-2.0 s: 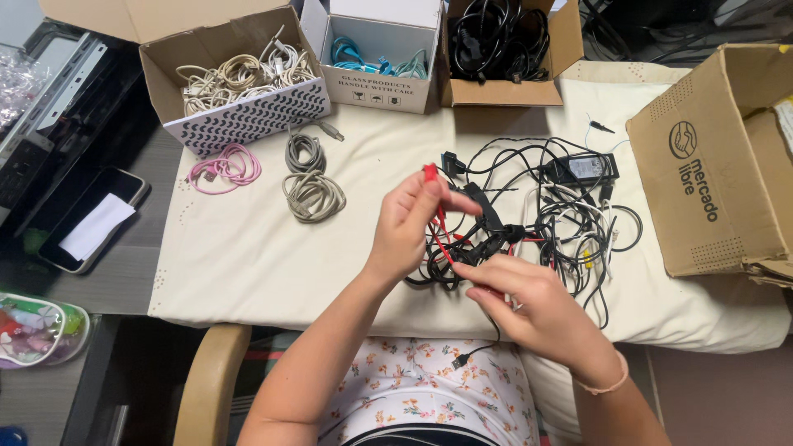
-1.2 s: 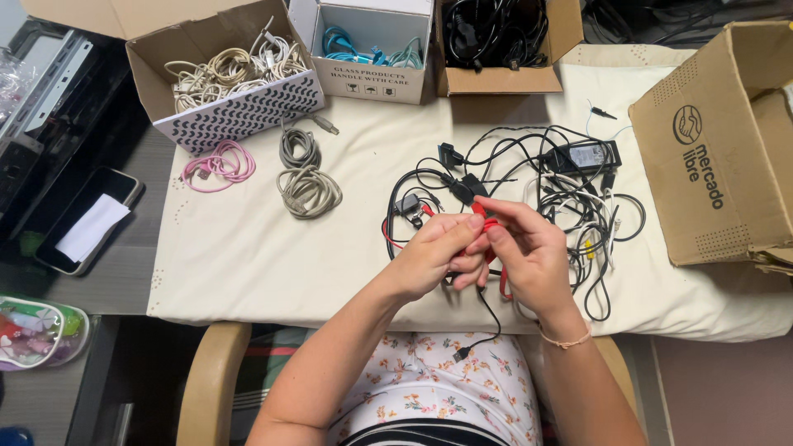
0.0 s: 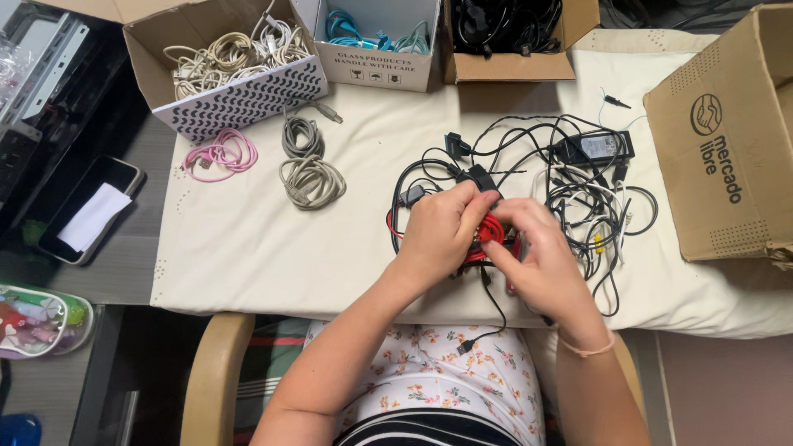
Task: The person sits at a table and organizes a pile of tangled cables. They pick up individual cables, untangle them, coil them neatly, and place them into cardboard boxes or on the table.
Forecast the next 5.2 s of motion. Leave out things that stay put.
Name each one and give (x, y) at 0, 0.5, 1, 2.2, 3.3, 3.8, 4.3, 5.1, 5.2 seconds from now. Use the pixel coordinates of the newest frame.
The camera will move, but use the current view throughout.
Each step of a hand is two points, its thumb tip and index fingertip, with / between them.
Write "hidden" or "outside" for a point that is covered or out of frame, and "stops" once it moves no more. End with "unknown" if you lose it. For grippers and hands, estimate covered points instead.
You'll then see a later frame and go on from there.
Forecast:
red cable: (488, 233) (508, 230) (537, 225) (397, 114) (387, 106) stops
black and red cable with alligator clips: (409, 202) (409, 202) (409, 202) (409, 202) (409, 202) (440, 213) (450, 213) (463, 186) (457, 185)
left hand: (490, 196)/(478, 218) (485, 215)/(491, 222) (468, 218)/(469, 224) (387, 114)/(379, 97) (392, 124)/(388, 113) (431, 225)/(441, 221) (456, 214)/(457, 211) (469, 158)/(473, 150) (463, 171)/(460, 150)
right hand: (483, 245)/(486, 224) (522, 211)/(529, 203) (588, 206)/(595, 199) (411, 125)/(410, 107) (474, 123)/(461, 104) (505, 224)/(490, 202) (498, 232)/(484, 212) (465, 199)/(457, 200) (464, 194)/(454, 194)

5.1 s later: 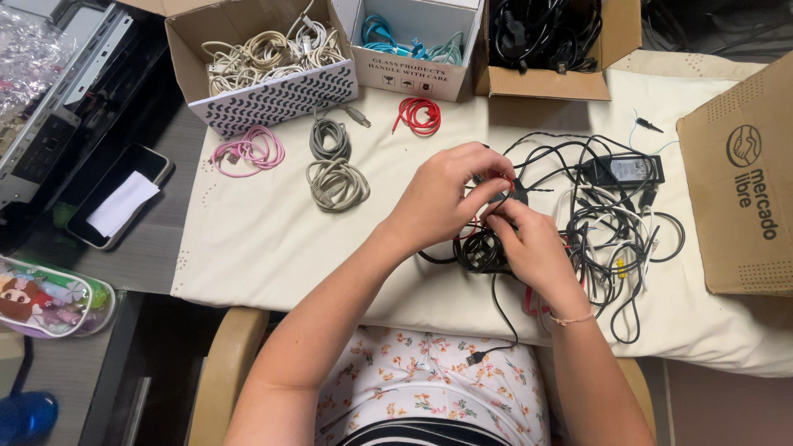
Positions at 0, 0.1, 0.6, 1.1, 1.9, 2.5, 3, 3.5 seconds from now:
black and red cable with alligator clips: (493, 204) (486, 202) (442, 203) (457, 191) (479, 182) (465, 175) (473, 164) (478, 176)
left hand: (507, 180)/(512, 172) (498, 192)/(496, 170) (473, 249)/(476, 236) (462, 252)/(473, 245) (464, 201)/(469, 186) (455, 195)/(462, 161) (444, 177)/(454, 170) (478, 173)/(484, 162)
right hand: (493, 217)/(485, 217) (493, 212)/(482, 211) (507, 189)/(500, 189) (553, 137)/(546, 135) (526, 177)/(532, 173) (500, 159)/(490, 152) (563, 133)/(552, 130) (494, 170)/(486, 177)

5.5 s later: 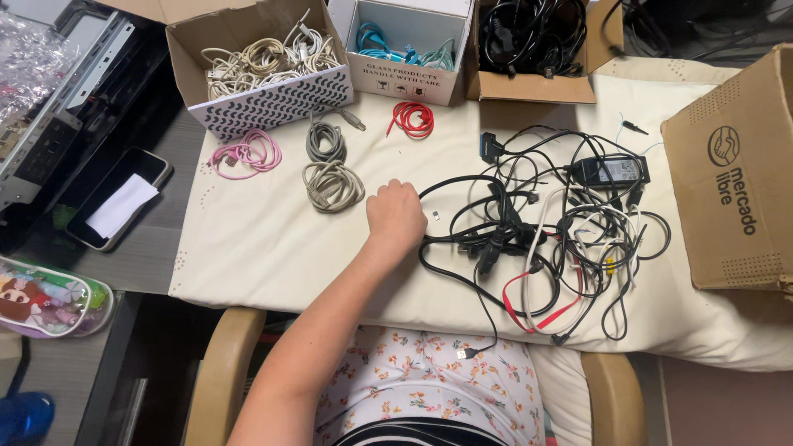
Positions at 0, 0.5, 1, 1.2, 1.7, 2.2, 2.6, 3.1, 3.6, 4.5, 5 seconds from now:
black and red cable with alligator clips: hidden hidden (616, 100) (563, 154) (506, 164) (486, 130) (562, 196) (514, 177) (500, 145) (408, 77) (428, 121)
left hand: (409, 209)/(406, 203) (618, 105)/(614, 33) (428, 165)/(424, 192) (435, 163)/(439, 181) (506, 150)/(505, 175) (468, 88)/(509, 61) (547, 202)/(534, 252) (462, 110)/(517, 105) (524, 120)/(525, 131) (298, 17)/(327, 23) (422, 88)/(443, 83)

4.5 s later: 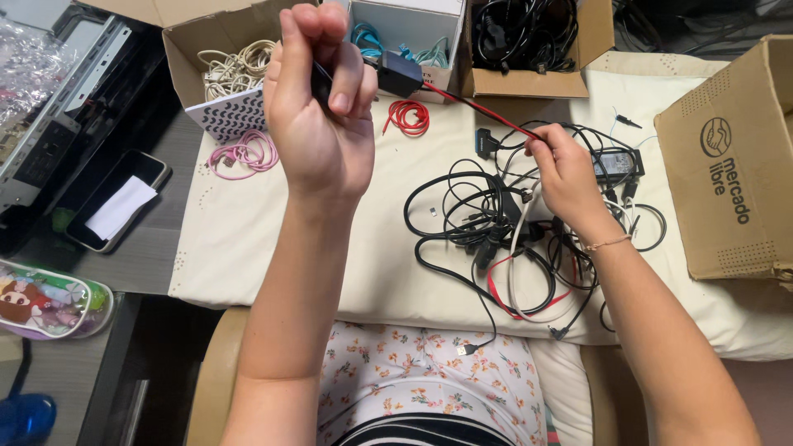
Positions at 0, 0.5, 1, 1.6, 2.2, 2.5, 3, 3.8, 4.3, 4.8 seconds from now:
black and red cable with alligator clips: (399, 77) (419, 120) (498, 111) (476, 162) (493, 271) (482, 253) (483, 214) (507, 238) (518, 243) (507, 226)
left hand: (286, 19)/(314, 24) (412, 87)/(433, 82) (415, 117)/(431, 121) (398, 114)/(421, 97) (517, 245)/(517, 290) (476, 195)/(470, 245) (483, 179)/(494, 210) (522, 257)/(498, 259) (523, 250)/(503, 267) (510, 234)/(499, 246)
right hand: (536, 141)/(528, 144) (614, 180)/(607, 188) outside (653, 198)/(640, 213) (600, 131)/(588, 145) (558, 180)/(546, 173) (525, 258)/(506, 234) (535, 204)/(536, 193) (551, 208)/(505, 220) (515, 229)/(514, 216)

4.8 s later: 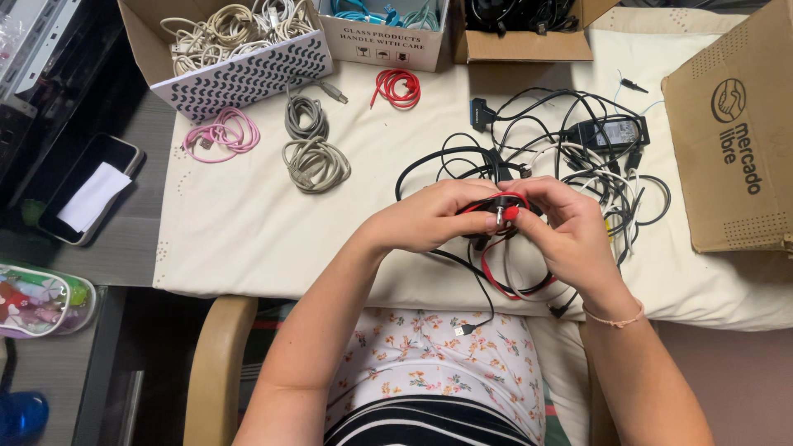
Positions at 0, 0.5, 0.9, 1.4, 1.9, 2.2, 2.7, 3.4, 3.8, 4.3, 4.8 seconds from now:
black and red cable with alligator clips: (502, 211) (507, 195) (541, 122) outside outside outside outside outside (559, 3) stops
thin black cable: (461, 159) (461, 159) (461, 159) (461, 159) (461, 159) (461, 159) (461, 159) (461, 159) (461, 159) (496, 126) (488, 98)
left hand: (505, 219)/(493, 231) (490, 185)/(487, 182) (535, 123)/(533, 116) outside (547, 8)/(551, 8) (553, 11)/(547, 18) (554, 36)/(539, 40) (559, 24)/(548, 16) (527, 36)/(551, 14) (449, 151)/(464, 143) (428, 100)/(435, 62)
right hand: (511, 212)/(510, 198) (511, 202)/(515, 164) (547, 123)/(547, 99) outside (571, 8)/(575, 19) (565, 18)/(564, 18) (563, 31)/(556, 52) (593, 48)/(565, 28) (614, 88)/(586, 62) (543, 146)/(527, 139) (606, 82)/(598, 71)

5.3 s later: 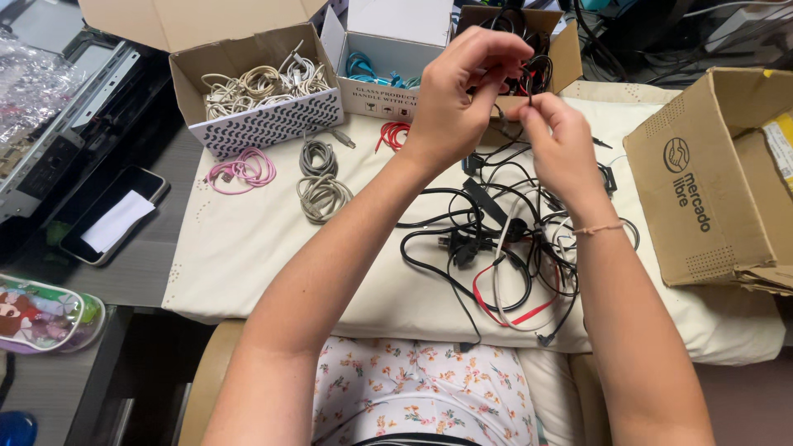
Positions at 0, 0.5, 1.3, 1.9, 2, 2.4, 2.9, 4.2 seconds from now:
thin black cable: (498, 114) (538, 86) (532, 251) (480, 223) (482, 224) (519, 265) (507, 247) (505, 247)
left hand: (495, 77)/(525, 56) (450, 128)/(462, 153) (521, 253)/(533, 280) (489, 194)/(498, 184) (494, 205)/(503, 200) (513, 263)/(515, 289) (497, 233)/(495, 257) (496, 228)/(491, 251)
right hand: (525, 110)/(521, 105) (641, 88)/(624, 84) (564, 235)/(556, 232) (497, 265)/(490, 261) (504, 270)/(497, 267) (534, 250)/(534, 245) (530, 235)/(522, 226) (499, 259)/(515, 233)

